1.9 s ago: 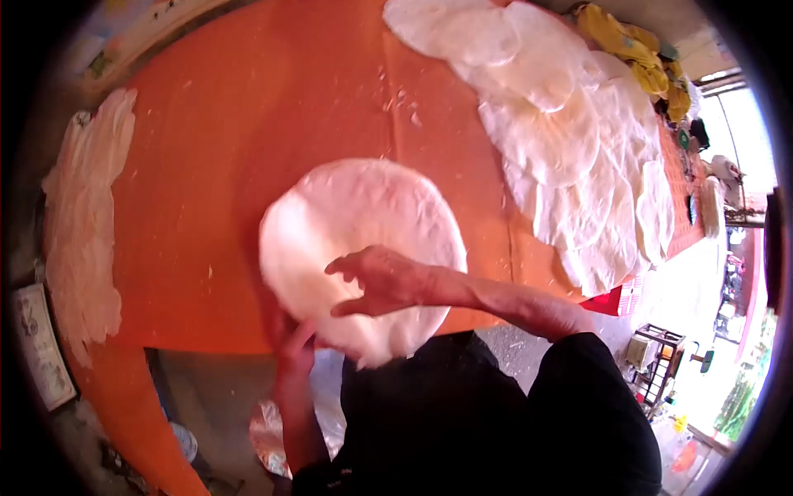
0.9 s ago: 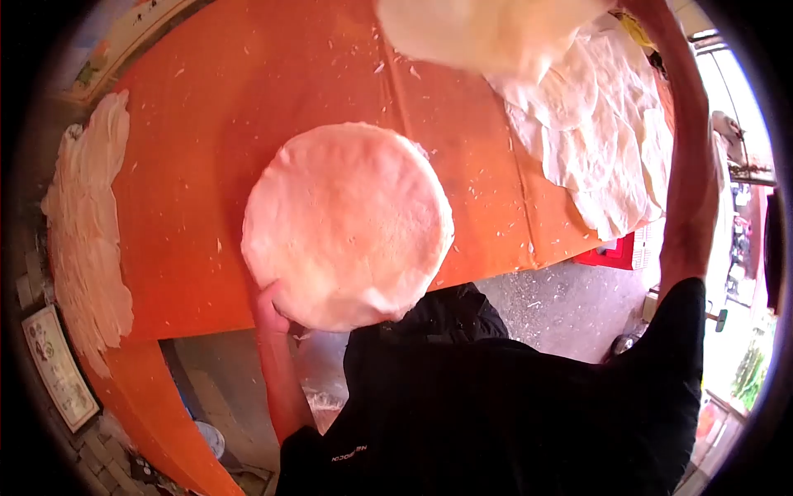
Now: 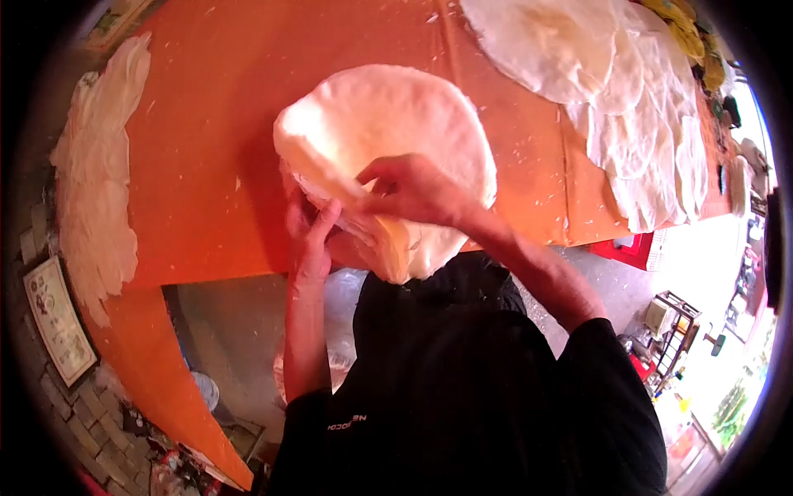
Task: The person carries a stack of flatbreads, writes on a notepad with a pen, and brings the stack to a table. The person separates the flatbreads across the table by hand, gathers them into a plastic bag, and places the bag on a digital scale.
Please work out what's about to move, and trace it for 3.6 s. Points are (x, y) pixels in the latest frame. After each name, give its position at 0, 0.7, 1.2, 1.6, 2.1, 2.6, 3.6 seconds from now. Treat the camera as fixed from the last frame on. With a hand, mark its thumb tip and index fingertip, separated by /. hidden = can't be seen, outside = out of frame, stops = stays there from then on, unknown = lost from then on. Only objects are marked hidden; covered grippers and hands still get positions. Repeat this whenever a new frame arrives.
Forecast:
stack of round flatbreads: (387, 167) (377, 175) (375, 176) (375, 177) (386, 171) (367, 177) (366, 175)
thin round flatbread: (390, 161) (386, 165) (382, 165) (382, 163) (387, 162) (558, 99) (585, 58)
thin round flatbread: hidden hidden hidden hidden hidden (368, 175) (697, 140)
left hand: (337, 201)/(312, 167) (324, 213)/(317, 190) (317, 216)/(314, 193) (319, 215)/(316, 193) (321, 217)/(312, 195) (285, 228)/(283, 205) (278, 220)/(266, 211)
right hand: (363, 212)/(365, 186) (355, 207)/(356, 207) (349, 198)/(347, 207) (339, 196)/(333, 201) (343, 198)/(353, 197) (701, 96)/(698, 82) (740, 160)/(738, 148)

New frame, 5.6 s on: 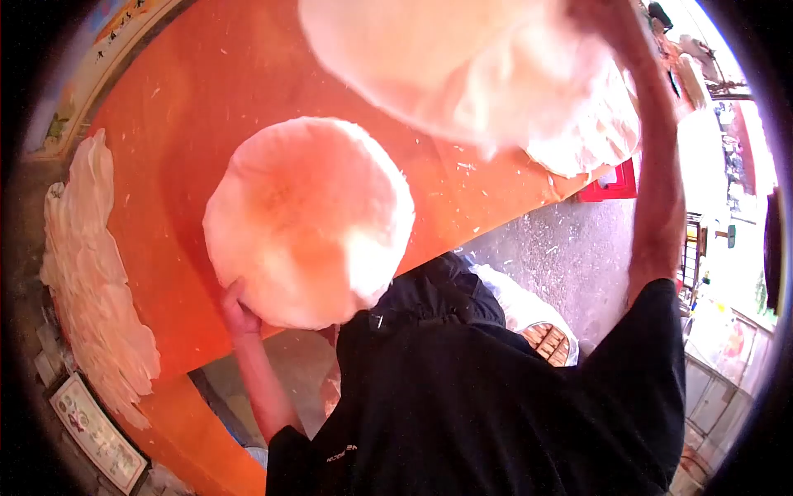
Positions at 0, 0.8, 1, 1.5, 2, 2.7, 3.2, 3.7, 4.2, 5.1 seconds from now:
stack of round flatbreads: (309, 223) (303, 216) (294, 229) (299, 254) (304, 227) (283, 239) (294, 264) (295, 240) (279, 244) (276, 247)
thin round flatbread: (452, 62) (480, 92) (480, 92) (480, 92) (480, 92) (480, 92) (480, 92) (480, 92) hidden hidden
thin round flatbread: (309, 221) (308, 207) (305, 215) (309, 195) outside hidden hidden hidden hidden hidden
thin round flatbread: hidden hidden hidden hidden (304, 225) (300, 219) (305, 213) (535, 73) (498, 140) (498, 140)
left hand: (243, 283)/(241, 259) (275, 278)/(259, 256) (271, 282)/(259, 258) (264, 303)/(261, 285) (255, 308)/(256, 285) (263, 285)/(257, 264) (256, 317)/(254, 295) (247, 320)/(245, 297) (263, 304)/(249, 281) (265, 307)/(256, 291)
right hand: outside (296, 292)/(288, 261) (302, 267)/(299, 262) (315, 179)/(317, 182) outside (297, 283)/(288, 275) (299, 204)/(293, 203) (564, 47)/(560, 37) (285, 312)/(276, 277) (276, 280)/(279, 269)

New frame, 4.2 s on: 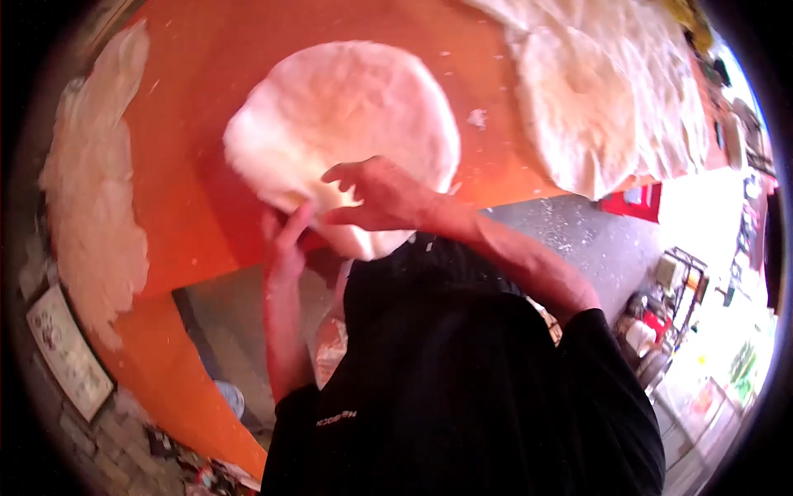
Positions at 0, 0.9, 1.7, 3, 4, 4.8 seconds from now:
stack of round flatbreads: (344, 143) (335, 147) hidden (321, 168) (295, 163) (296, 178)
thin round flatbread: (347, 136) hidden outside hidden hidden hidden
thin round flatbread: hidden hidden (342, 155) outside (417, 7) hidden
thin round flatbread: hidden hidden hidden (321, 166) (316, 151) (440, 41)
right hand: (335, 219)/(331, 177) (329, 182)/(332, 173) unknown

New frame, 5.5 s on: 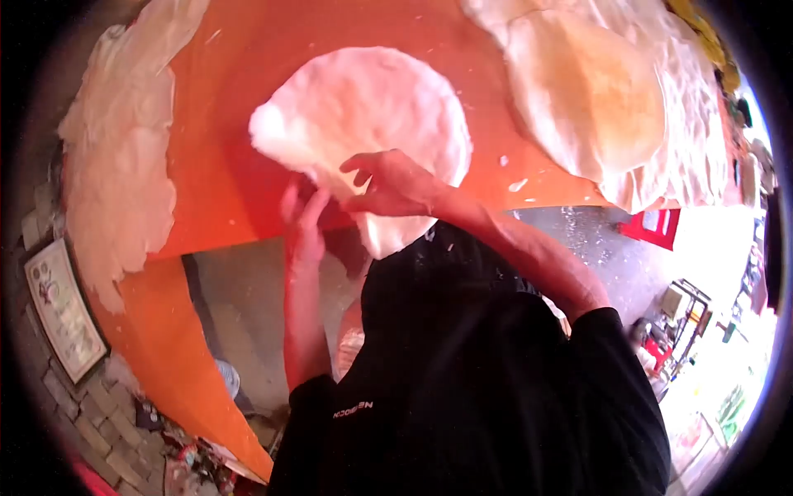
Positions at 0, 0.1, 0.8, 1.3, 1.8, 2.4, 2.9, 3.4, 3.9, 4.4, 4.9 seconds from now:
stack of round flatbreads: (365, 136) (363, 140) (353, 154) (350, 151) (355, 148) (334, 190) (338, 164) (342, 135) (460, 40) (470, 53) (470, 53)
thin round flatbread: (369, 130) (366, 132) (467, 14) outside outside stops
thin round flatbread: hidden hidden hidden (348, 141) (351, 137) (383, 86) outside outside stops
left hand: (320, 190)/(312, 166) (318, 194)/(312, 168) (292, 218)/(285, 199) (275, 214)/(284, 192) (301, 203)/(296, 191) (290, 226)/(285, 212) (285, 225)/(282, 220) (290, 78)/(283, 65) (350, 82)/(343, 71) (356, 145)/(351, 135) (355, 145)/(348, 135)
right hand: (355, 200)/(354, 171) (358, 188)/(353, 173) outside outside (335, 178)/(333, 174) (417, 22)/(424, 30) unknown

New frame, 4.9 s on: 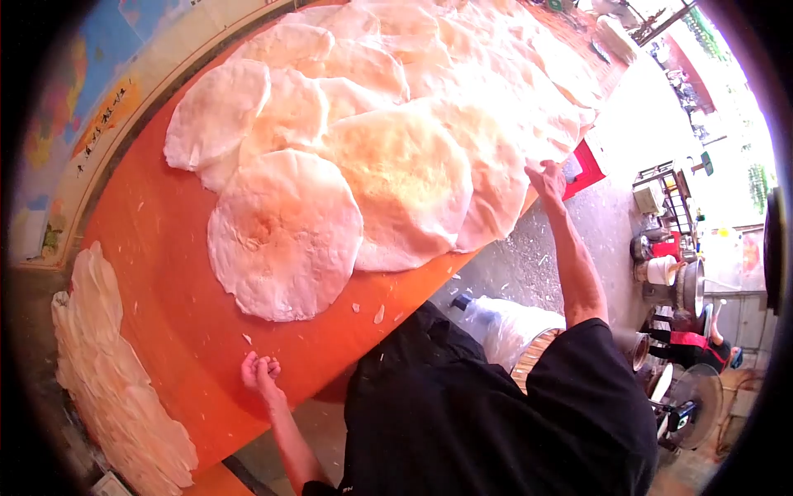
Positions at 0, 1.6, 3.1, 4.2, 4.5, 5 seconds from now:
thin round flatbread: (539, 124) (344, 83) hidden hidden hidden hidden
thin round flatbread: hidden hidden (345, 231) (364, 221) stops
left hand: (261, 358)/(254, 351) (257, 358)/(251, 353) (265, 363)/(256, 358) (445, 312)/(463, 283) (401, 358)/(446, 338) (440, 364)/(471, 362)
right hand: (526, 169)/(539, 170) outside (394, 270)/(393, 240) (522, 404)/(533, 364) (498, 435)/(512, 393) (498, 442)/(516, 401)

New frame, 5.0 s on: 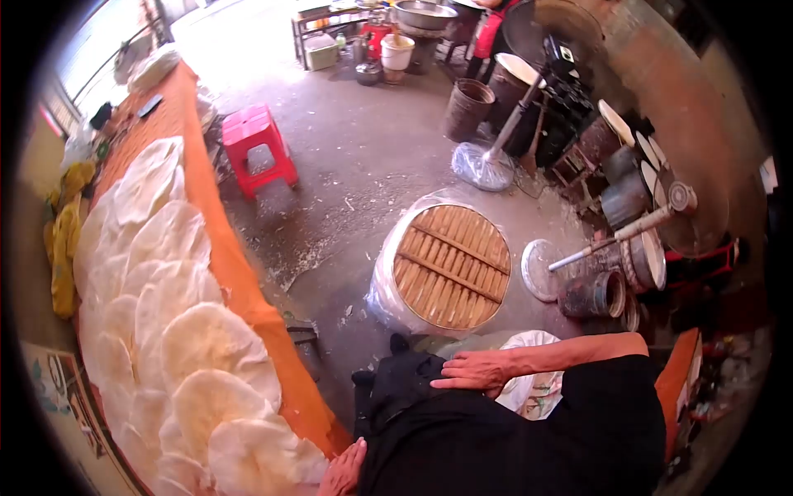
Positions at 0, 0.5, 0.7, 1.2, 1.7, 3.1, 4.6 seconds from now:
white woven sack: (533, 378) (533, 378) (533, 378) (533, 378) (533, 378) outside outside
clear plastic bag: hidden hidden hidden hidden hidden (518, 390) (558, 393)
left hand: (361, 466)/(368, 437) (375, 425)/(392, 398) (375, 410)/(394, 383) (386, 393)/(420, 378) (464, 443)/(492, 436) (482, 380)/(469, 378) (532, 394)/(531, 396)
right hand: (484, 394)/(434, 382) (510, 385)/(476, 359) (509, 401)/(485, 366) (493, 458)/(489, 411) (516, 489)/(527, 465) outside (590, 389)/(585, 391)

